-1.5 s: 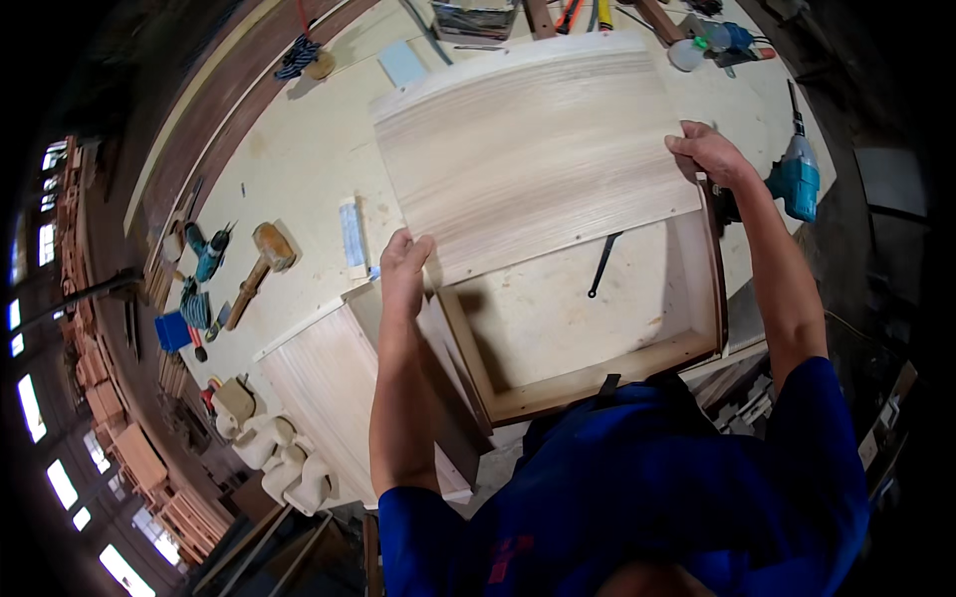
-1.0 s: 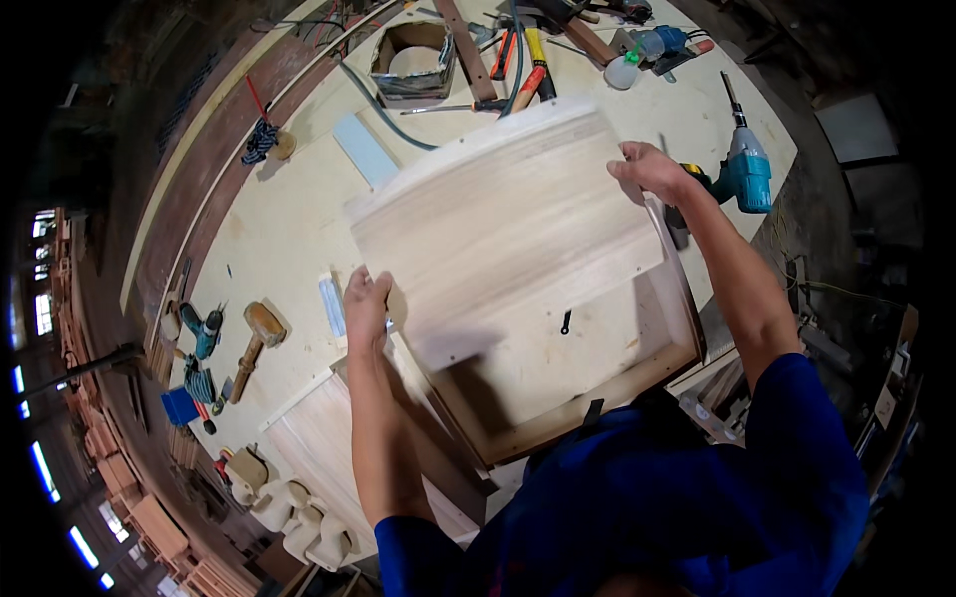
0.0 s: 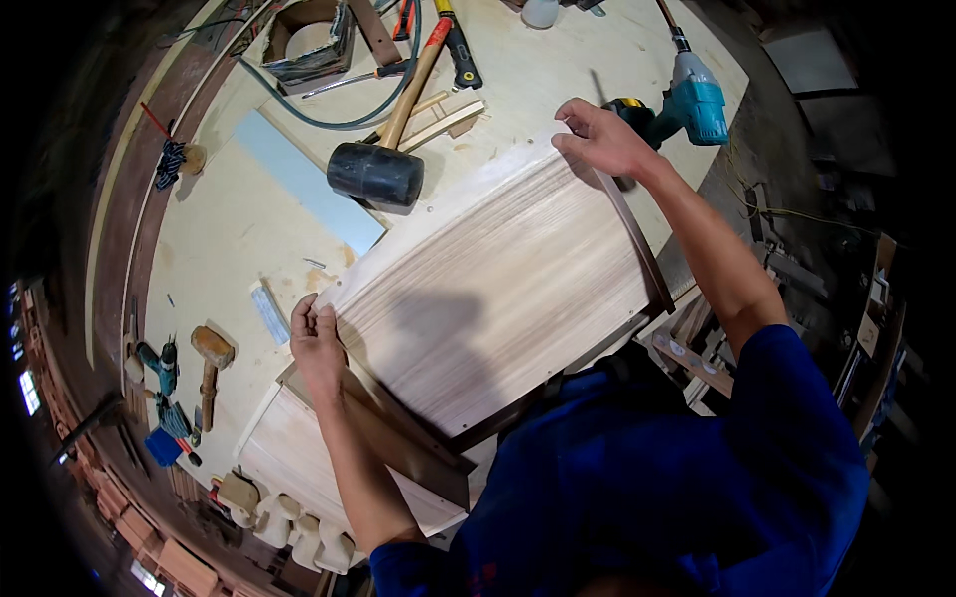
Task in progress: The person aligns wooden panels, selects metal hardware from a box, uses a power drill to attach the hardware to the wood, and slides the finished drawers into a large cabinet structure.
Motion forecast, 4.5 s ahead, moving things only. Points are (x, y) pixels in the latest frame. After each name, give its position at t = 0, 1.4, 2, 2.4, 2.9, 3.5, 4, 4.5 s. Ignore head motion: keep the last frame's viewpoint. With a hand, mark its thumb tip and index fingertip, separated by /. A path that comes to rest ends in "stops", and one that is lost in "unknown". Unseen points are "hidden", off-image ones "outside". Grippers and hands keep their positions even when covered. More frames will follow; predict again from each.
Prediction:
pale wooden panel with screw holes: (481, 296) (504, 318) (482, 313) (477, 308) (491, 297) (508, 268) (505, 282) (503, 286)
left hand: (329, 308)/(322, 296) (348, 316)/(344, 315) (365, 330)/(346, 330) (368, 330)/(350, 335) (375, 347)/(359, 338) (334, 348)/(337, 352) (335, 359)/(326, 358) (332, 362)/(325, 360)
right hand: (561, 140)/(566, 121) (574, 144)/(580, 146) (600, 152)/(600, 148) (611, 154)/(611, 152) (638, 168)/(632, 153) (590, 179)/(588, 147) (560, 187)/(557, 171) (567, 183)/(567, 177)

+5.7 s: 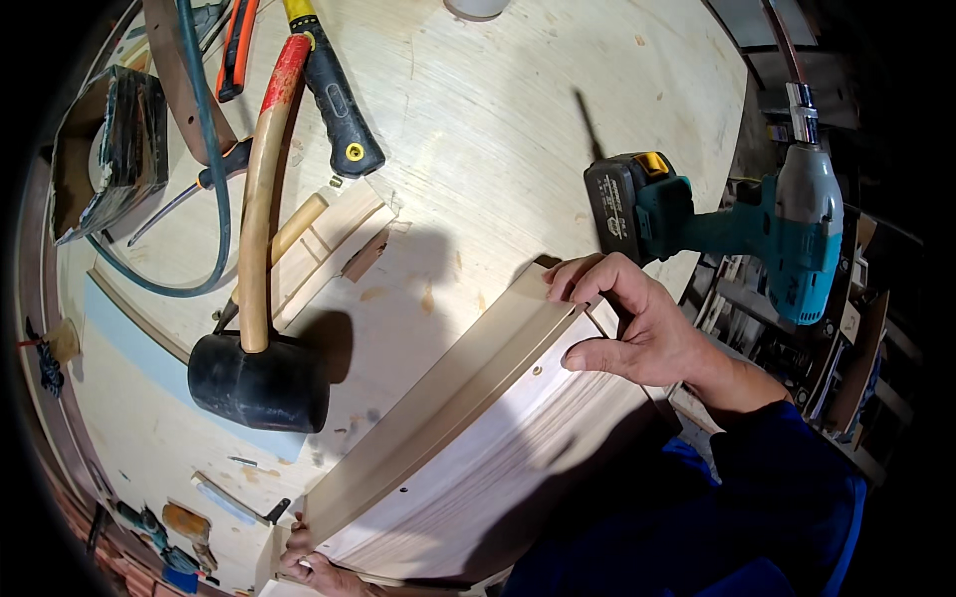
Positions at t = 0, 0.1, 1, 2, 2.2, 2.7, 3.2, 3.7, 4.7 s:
pale wooden panel with screw holes: (485, 478) (484, 480) (459, 510) (483, 486) (480, 479) (481, 470) (488, 478) (495, 450) (477, 457)
left hand: (316, 554)/(305, 545) (316, 553)/(306, 545) (340, 528)/(318, 527) (326, 522)/(311, 527) (316, 514)/(308, 521) (304, 509)/(300, 515) (288, 510)/(288, 514) (293, 484)/(292, 485) (288, 502)/(284, 502)
right hand: (574, 366)/(581, 306) (570, 367)/(580, 306) (621, 305)/(615, 250) (569, 326)/(572, 291) (561, 301)/(557, 269) (542, 299)/(540, 261) (550, 259)/(542, 242) (572, 219)/(559, 207) (632, 477)/(636, 459)

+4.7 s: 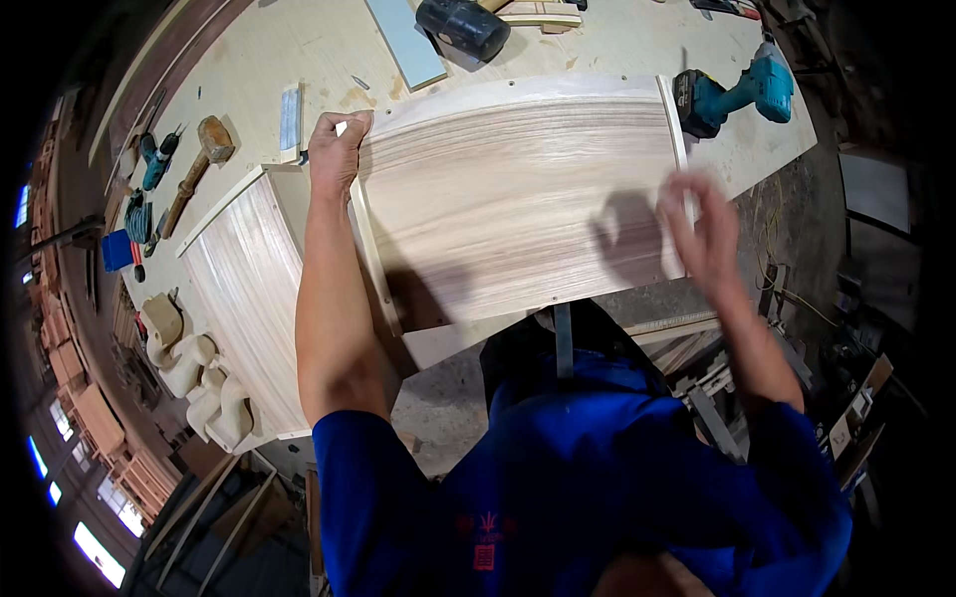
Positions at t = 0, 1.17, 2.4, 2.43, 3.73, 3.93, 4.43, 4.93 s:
pale wooden panel with screw holes: (523, 201) (535, 180) (534, 182) (535, 182) (560, 164) (560, 166) (562, 182) (560, 195)
left hand: (367, 114)/(359, 117) (519, 276)/(527, 194) (520, 294)/(554, 217) (517, 296)/(549, 218) (577, 105)/(565, 77) (579, 108)/(570, 80) (589, 106)/(563, 84) (588, 110)/(559, 88)
right hand: (663, 201)/(670, 183) (551, 305)/(555, 314) (600, 311)/(593, 314) (607, 309)/(601, 311) (624, 285)/(607, 326) (623, 297)/(607, 331) (608, 329)/(596, 326) (613, 344)/(597, 344)

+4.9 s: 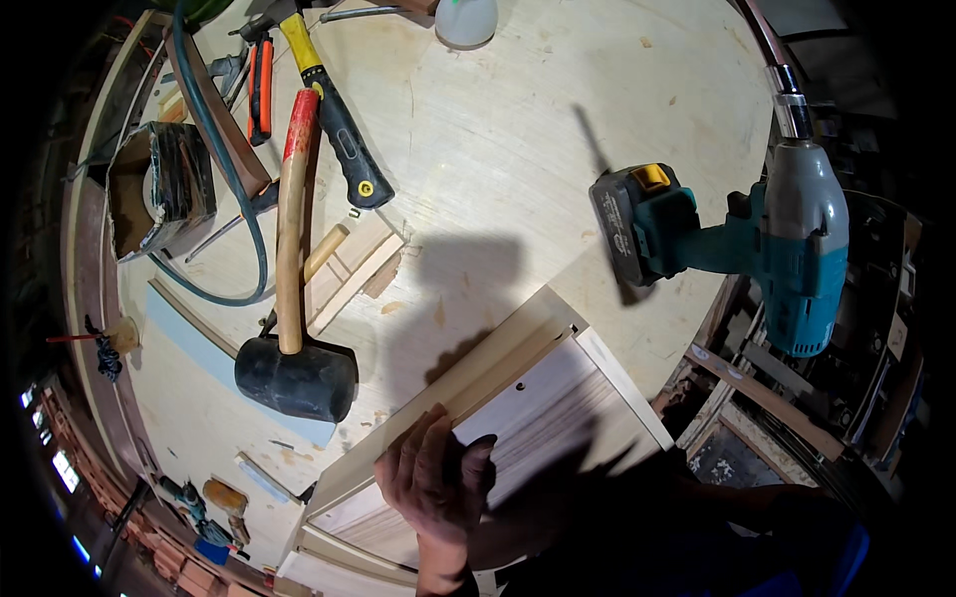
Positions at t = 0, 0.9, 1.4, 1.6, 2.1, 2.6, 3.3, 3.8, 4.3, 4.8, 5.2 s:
pale wooden panel with screw holes: (523, 455) (520, 452) (512, 454) (508, 450) (467, 495) (471, 481) (467, 471) (471, 487) (433, 517) (420, 520) (424, 522)
left hand: (496, 441)/(447, 421) (494, 439)/(451, 419) (496, 440)/(454, 421) (498, 441)/(458, 421) (512, 435)/(476, 415) (510, 428)/(486, 396) (496, 425)/(455, 406) (343, 507)/(282, 511) (341, 510)/(324, 503) stops
right hand: (636, 502)/(624, 494) (633, 393)/(623, 281) (619, 354)/(595, 265) (602, 366)/(578, 279) (594, 368)/(593, 289) (625, 319)/(608, 272) (589, 352)/(583, 282) (513, 454)/(486, 394) (516, 455)/(497, 398) (511, 458)/(492, 402) (497, 449)/(486, 385)

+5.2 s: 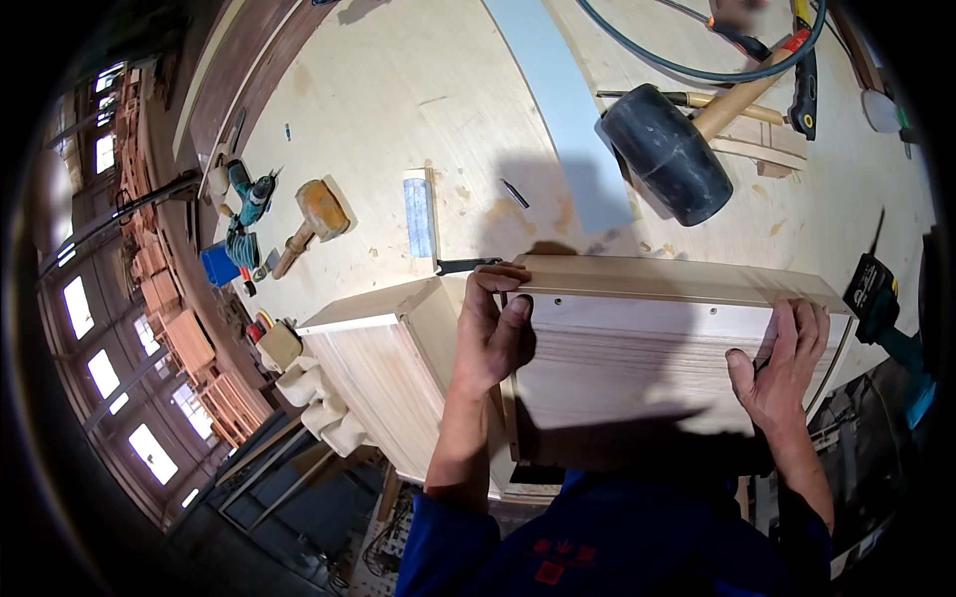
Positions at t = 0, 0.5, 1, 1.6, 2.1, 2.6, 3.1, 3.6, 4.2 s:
pale wooden panel with screw holes: (665, 373) (665, 371) (665, 370) (713, 352) (677, 360) (629, 299) (761, 486) (761, 486) hidden
left hand: (530, 302)/(521, 286) (531, 303)/(519, 287) (524, 309)/(499, 267) (502, 306)/(499, 293) (479, 263)/(464, 252) (487, 250)/(453, 210) (801, 461)/(818, 458) (871, 430)/(875, 425) (926, 347)/(924, 342)
right hand: (740, 352)/(789, 298) (734, 353)/(787, 301) (730, 359)/(783, 307) (712, 361)/(761, 309) (720, 333)/(760, 283) (624, 485)/(633, 470) (775, 512)/(781, 502) (866, 469)/(871, 463) unknown

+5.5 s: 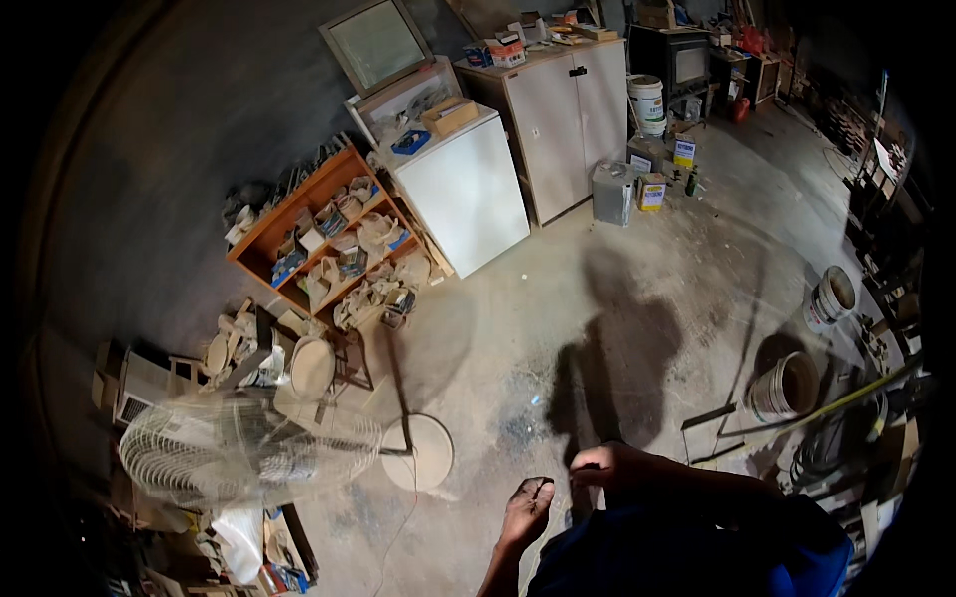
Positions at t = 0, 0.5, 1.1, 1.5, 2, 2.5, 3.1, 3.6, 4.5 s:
small wooden box of metal hardware: (450, 115) (450, 115) (450, 115) (450, 115) (450, 115) (454, 125) (458, 138) (464, 134) (451, 138)
white card and flat gray block: hidden (453, 112) (453, 112) (453, 112) (450, 119) (452, 119) (451, 119) (435, 84) (442, 110)
left hand: (552, 484)/(552, 488) (528, 322)/(526, 322) (472, 173)/(471, 177) (471, 166)/(470, 169) (457, 133)/(453, 134) (451, 135)/(441, 143) (450, 150)/(445, 153) (453, 149)/(449, 150) (462, 143)/(455, 149)
right hand: (580, 482)/(579, 480) (537, 229)/(536, 231) (476, 111)/(476, 108) (466, 123)/(454, 116) (466, 126)/(452, 120) (466, 121)/(457, 122) (464, 120)/(456, 121) (442, 85)/(433, 80) (459, 138)/(446, 142)

